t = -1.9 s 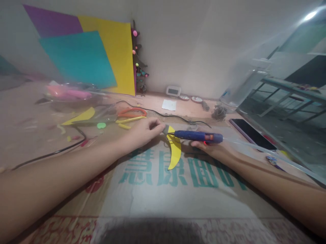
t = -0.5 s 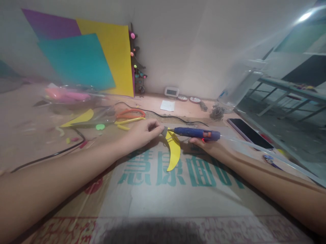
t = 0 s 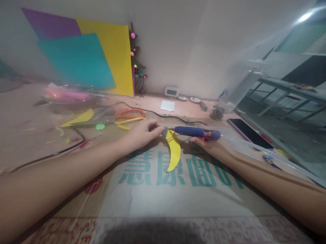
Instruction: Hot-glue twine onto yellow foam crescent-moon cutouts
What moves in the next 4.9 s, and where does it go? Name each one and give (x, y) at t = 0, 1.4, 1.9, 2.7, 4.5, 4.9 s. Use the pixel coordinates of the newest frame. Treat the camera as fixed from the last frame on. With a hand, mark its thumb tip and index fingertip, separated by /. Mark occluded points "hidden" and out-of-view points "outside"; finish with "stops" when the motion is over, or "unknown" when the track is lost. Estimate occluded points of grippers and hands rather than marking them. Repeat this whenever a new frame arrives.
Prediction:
blue hot glue gun: (198, 133) (195, 93) (178, 99) stops
short piece of twine: (172, 140) (178, 143) (180, 142) (180, 141) (183, 134) (180, 137)
right hand: (188, 137)/(195, 139) (191, 97)/(190, 104) (177, 103)/(180, 105) (185, 108)/(185, 109) (212, 117)/(211, 116) (183, 136)/(174, 130)

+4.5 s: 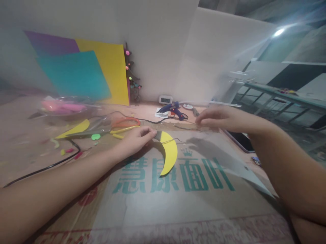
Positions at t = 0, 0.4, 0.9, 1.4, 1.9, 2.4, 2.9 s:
yellow foam crescent moon: (171, 151) (171, 152) (170, 159) (170, 164) (170, 165) (171, 166) (173, 156)
short piece of twine: (176, 140) (173, 143) (170, 146) (167, 142) (167, 141) (166, 141) (166, 134)
left hand: (157, 132)/(151, 140) (158, 133)/(153, 139) (160, 139)/(156, 146) (161, 142)/(155, 149) (162, 143)/(154, 149) (162, 144)/(155, 151) (160, 137)/(156, 143)
right hand: (200, 123)/(200, 123) (174, 143)/(167, 137) (175, 143)/(175, 144) (170, 137)/(171, 140) (171, 136)/(172, 139) (169, 138)/(169, 140) (174, 130)/(170, 130)

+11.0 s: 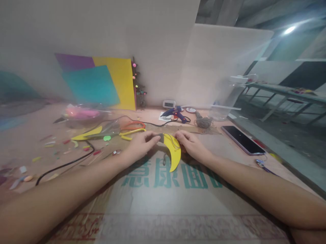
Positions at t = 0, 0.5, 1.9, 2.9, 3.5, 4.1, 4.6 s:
yellow foam crescent moon: (175, 150) (172, 156) (173, 164) (174, 163) (175, 163) (175, 164) (176, 159)
short piece of twine: (174, 142) (169, 140) (168, 144) (166, 142) stops
left hand: (161, 138)/(160, 143) (161, 139)/(158, 145) (165, 146)/(163, 150) (164, 144)/(162, 146) (163, 145)/(166, 137) (163, 145)/(165, 146) (155, 131)/(152, 141)
right hand: (175, 133)/(174, 141) (170, 144)/(168, 141) (169, 141)/(170, 143) (169, 147)/(173, 154) (170, 146)/(174, 153) (170, 148)/(173, 154) (171, 144)/(176, 151)

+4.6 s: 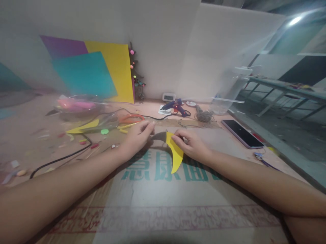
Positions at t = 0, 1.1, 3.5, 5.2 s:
yellow foam crescent moon: (177, 152) (171, 131) (172, 121) (176, 162)
short piece of twine: (166, 136) (160, 133) (173, 141) (185, 144)
left hand: (155, 123)/(152, 134) (161, 127)/(157, 135) (154, 111)/(146, 120) (167, 142)/(158, 148)
right hand: (172, 137)/(177, 144) (181, 128)/(171, 125) (208, 116)/(208, 112) unknown

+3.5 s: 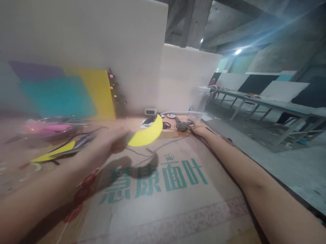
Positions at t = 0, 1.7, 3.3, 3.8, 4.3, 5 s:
yellow foam crescent moon: (148, 136) (157, 174) stops
short piece of twine: (150, 155) (164, 155) stops
left hand: (130, 129)/(123, 138) (147, 156)/(139, 163) stops

